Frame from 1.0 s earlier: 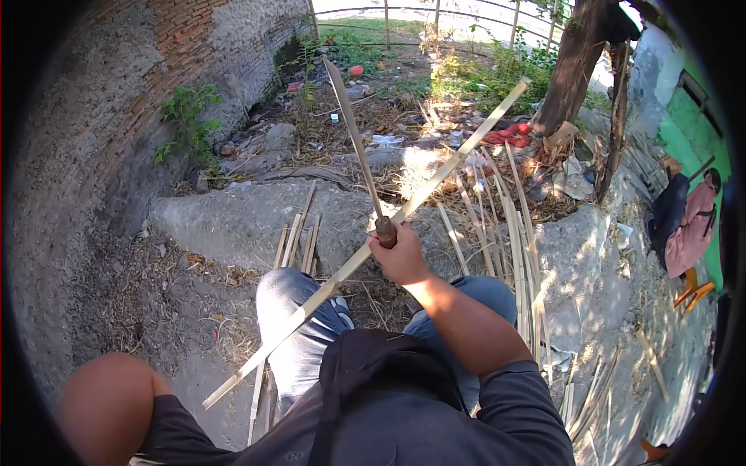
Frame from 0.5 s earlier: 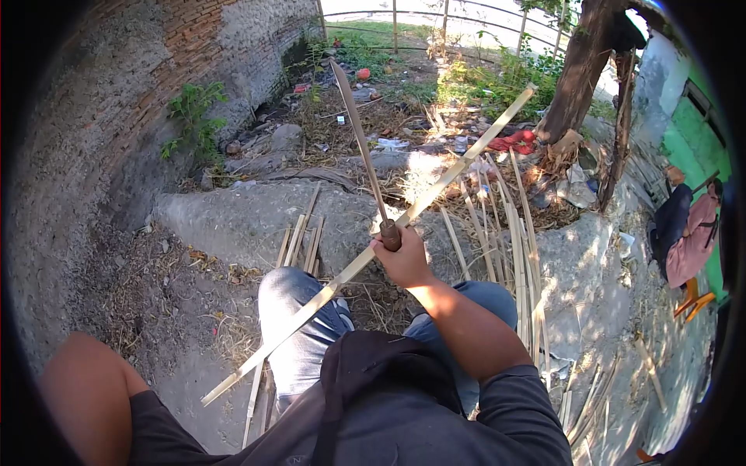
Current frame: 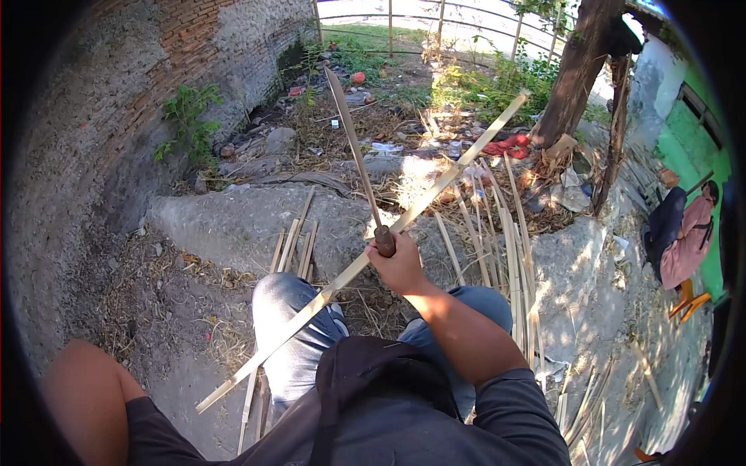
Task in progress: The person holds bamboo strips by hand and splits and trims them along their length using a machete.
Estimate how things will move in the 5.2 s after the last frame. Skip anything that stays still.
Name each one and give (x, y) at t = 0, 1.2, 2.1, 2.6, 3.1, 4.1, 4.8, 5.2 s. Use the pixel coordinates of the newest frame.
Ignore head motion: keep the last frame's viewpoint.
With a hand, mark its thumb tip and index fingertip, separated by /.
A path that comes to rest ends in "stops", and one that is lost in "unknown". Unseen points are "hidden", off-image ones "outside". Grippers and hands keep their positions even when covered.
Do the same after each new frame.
machete with wooden handle: (358, 160) (353, 167) (350, 168) (346, 171) (341, 169) (338, 235) (356, 195) (338, 224)
long pale bamboo strip: (364, 259) (365, 258) (365, 258) (365, 259) (392, 231) (373, 221) (352, 225) (348, 211)
left hand: (106, 423)/(58, 109) (173, 393)/(118, 110) (215, 377)/(156, 94) (243, 359)/(191, 78) (281, 373)/(242, 315) (261, 346)/(268, 357) stops
right hand: (368, 250)/(374, 245) (366, 253)/(373, 248) (364, 253)/(371, 245) (364, 256)/(371, 247) (366, 254)/(374, 245) (417, 245)/(418, 231) (422, 230)/(424, 225) (418, 237)/(419, 230)

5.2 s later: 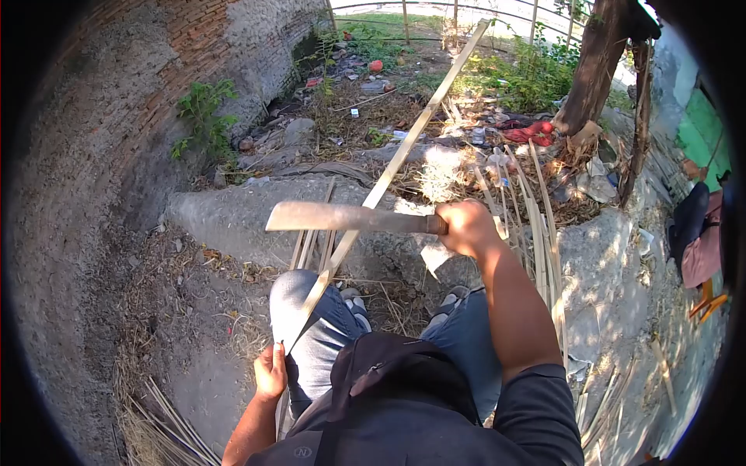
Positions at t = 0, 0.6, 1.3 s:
machete with wooden handle: (357, 219) (345, 262) (356, 250)
long pale bamboo strip: (368, 204) (367, 209) (380, 220)
right hand: (442, 232)/(443, 224) (430, 246)/(428, 237) (440, 244)/(438, 234)

